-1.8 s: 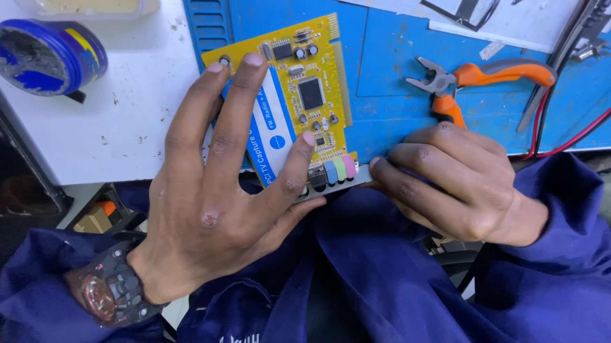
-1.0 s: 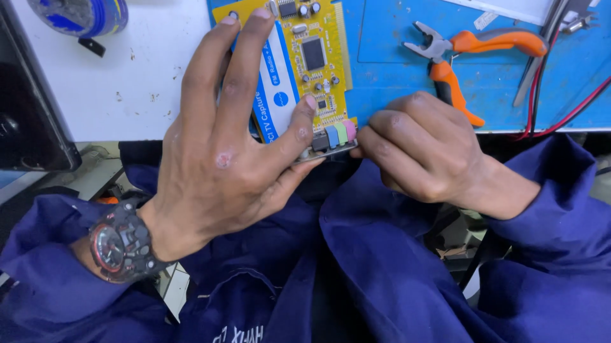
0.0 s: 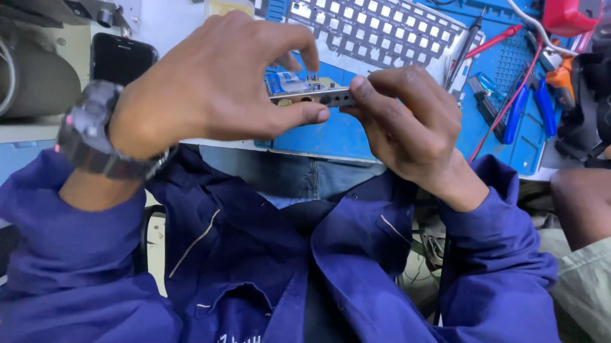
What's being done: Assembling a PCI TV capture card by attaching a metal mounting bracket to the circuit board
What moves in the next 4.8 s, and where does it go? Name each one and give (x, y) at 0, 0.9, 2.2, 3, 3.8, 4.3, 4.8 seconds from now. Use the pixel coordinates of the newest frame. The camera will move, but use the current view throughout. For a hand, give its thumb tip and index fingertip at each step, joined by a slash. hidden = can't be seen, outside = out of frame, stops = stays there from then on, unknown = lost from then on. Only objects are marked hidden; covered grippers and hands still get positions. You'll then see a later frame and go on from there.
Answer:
yellow PCI TV capture card: (304, 86) (362, 78) (328, 94) (315, 82) (284, 92) (289, 120) (291, 119)
metal mounting bracket: (313, 98) (351, 66) (340, 87) (444, 57) (480, 125) (405, 205) (347, 208)
left hand: (323, 117)/(308, 76) (328, 50)/(336, 44) (317, 94)/(329, 70) (325, 104)/(314, 28) (322, 128)/(322, 105) (317, 131)/(314, 131) (334, 183)/(344, 174)
right hand: (351, 102)/(353, 82) (337, 78)/(341, 64) (364, 102)/(388, 50) (432, 92)/(458, 76) (426, 141)/(441, 123) (373, 196)/(377, 195) (355, 205)/(353, 202)

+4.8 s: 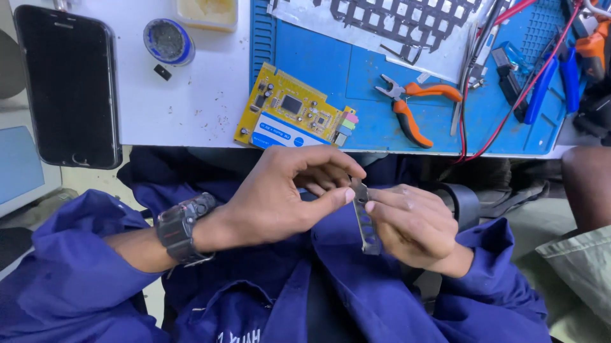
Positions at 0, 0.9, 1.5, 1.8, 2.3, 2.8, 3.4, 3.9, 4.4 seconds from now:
yellow PCI TV capture card: (296, 116) (308, 120) (305, 121) (301, 128) (327, 156) (333, 119) (318, 104) stops
metal mounting bracket: (366, 217) (368, 202) (374, 201) (382, 191) (406, 178) (418, 152) (426, 167) (424, 173) (422, 171)
left hand: (351, 191)/(363, 180) (363, 181)/(348, 119) (339, 195)/(336, 128) (338, 191)/(325, 143) (301, 200)/(322, 156) (367, 183)/(364, 130) (116, 80)/(24, 19) (119, 80)/(51, 44) (119, 77)/(56, 53)
right hand: (373, 211)/(371, 208) (366, 211)/(374, 194) (376, 197)/(362, 197) (388, 185)/(386, 187) (414, 157)/(392, 160) (418, 160)/(409, 136) (428, 180)/(416, 152) (422, 185)/(416, 159) (421, 185)/(413, 157)

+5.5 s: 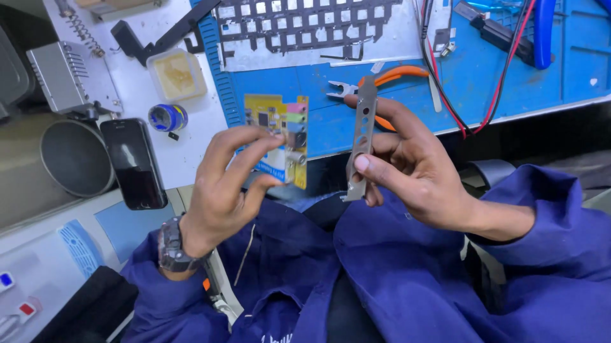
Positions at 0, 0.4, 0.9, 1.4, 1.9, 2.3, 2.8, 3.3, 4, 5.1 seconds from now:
yellow PCI TV capture card: (276, 138) (299, 162) (308, 171) (316, 176) stops
metal mounting bracket: (361, 140) (348, 173) (340, 163) (343, 161) (346, 161) stops
left hand: (280, 182)/(278, 138) (289, 196)/(280, 164) (305, 197)/(297, 168) (316, 201)/(306, 169) (314, 204)/(293, 157) (315, 203)/(295, 159) (317, 201)/(298, 160) (316, 202)/(296, 160) (314, 202)/(293, 160) (314, 199)/(298, 162)
right hand: (358, 161)/(349, 98) (352, 201)/(348, 109) (342, 187)/(338, 109) (345, 187)/(345, 107) (347, 187)/(348, 106) (347, 189)/(348, 107) (348, 188)/(349, 108) (347, 189)/(352, 108) (347, 191)/(355, 110) (348, 194)/(356, 115)

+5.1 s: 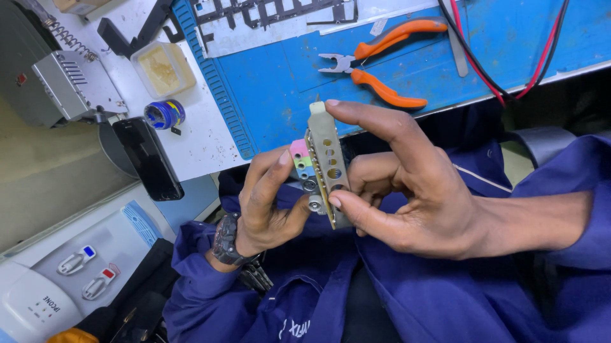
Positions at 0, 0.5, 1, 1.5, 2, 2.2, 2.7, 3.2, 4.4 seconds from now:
yellow PCI TV capture card: (311, 176) (312, 177) (293, 159) (231, 170) (228, 162) (233, 160) (248, 158) (250, 155) (277, 172)
metal mounting bracket: (331, 166) (333, 166) (372, 123) (378, 156) (341, 140) (351, 145) (333, 155) (336, 153) (307, 181)
left hand: (313, 195)/(285, 160) (314, 195)/(287, 161) (280, 212)/(270, 142) (262, 208)/(248, 169) (252, 189)/(257, 171) (254, 190)/(264, 169) (266, 191)/(278, 168) (270, 186)/(281, 160) (299, 208)/(297, 183)
right hand: (336, 200)/(335, 106) (336, 197)/(334, 106) (367, 169)/(388, 68) (354, 164)/(366, 159) (334, 173)/(361, 149) (341, 183)/(344, 125) (335, 166)/(329, 126) (331, 179)/(325, 130) (314, 213)/(321, 148)

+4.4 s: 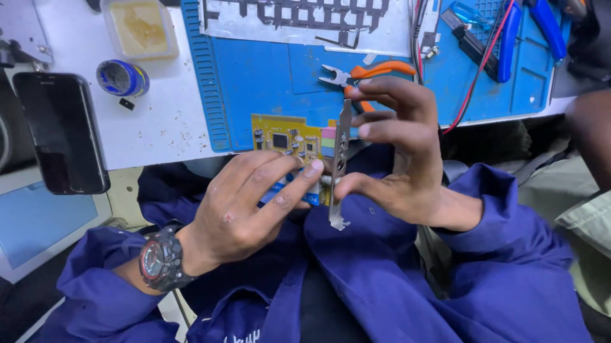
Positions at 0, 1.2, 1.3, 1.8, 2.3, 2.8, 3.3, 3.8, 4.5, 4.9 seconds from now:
yellow PCI TV capture card: (292, 157) (309, 190) (304, 185) (265, 168) (237, 111) (238, 106) (235, 93) (249, 88) stops
metal mounting bracket: (341, 162) (299, 145) (289, 138) (310, 158) (297, 122) (280, 149) (278, 137) (270, 138) stops
left hand: (307, 196)/(316, 168) (268, 191)/(277, 156) (259, 186)/(265, 147) (263, 184)/(307, 211) (259, 154)/(285, 154) (259, 150)/(273, 157) (262, 158)/(266, 111) (255, 151)/(247, 72) (252, 148)/(251, 73) (246, 141)/(249, 72)
right hand: (338, 194)/(366, 131) (336, 163)/(337, 128) (334, 165)/(335, 115) (332, 155)/(319, 148) (311, 128)/(307, 111) (305, 138)/(286, 115) (301, 125)/(288, 113) (292, 121)/(287, 110) (303, 116)/(286, 106) (302, 122)/(289, 109)

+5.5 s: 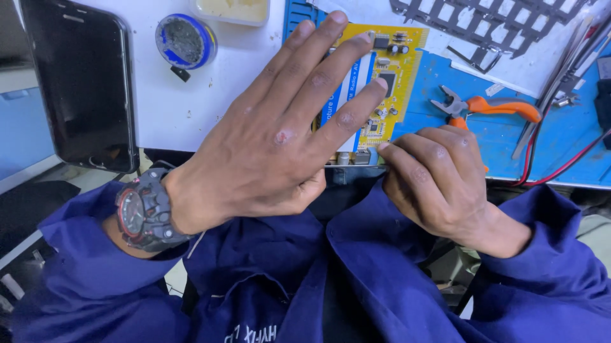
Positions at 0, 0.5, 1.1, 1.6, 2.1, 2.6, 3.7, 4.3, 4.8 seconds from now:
yellow PCI TV capture card: (365, 92) (368, 78) (373, 75) (375, 69) (371, 70) (372, 69) (376, 86) (376, 93) (370, 88)
metal mounting bracket: (351, 166) (353, 151) (358, 149) (361, 144) (357, 143) (359, 143) (376, 159) (376, 157) (369, 150)
left hand: (308, 144)/(379, 85) (325, 148)/(386, 62) (328, 145)/(387, 53) (317, 134)/(377, 49) (325, 135)/(379, 49) (337, 129)/(384, 52) (365, 153)/(399, 114) (365, 157)/(382, 140) (364, 149)/(377, 135)
right hand: (392, 162)/(385, 146) (397, 149)/(394, 130) (404, 147)/(395, 128) (409, 150)/(398, 125) (406, 137)/(403, 124) (409, 137)/(401, 122) (413, 171)/(408, 143) (549, 175)/(564, 155) outside

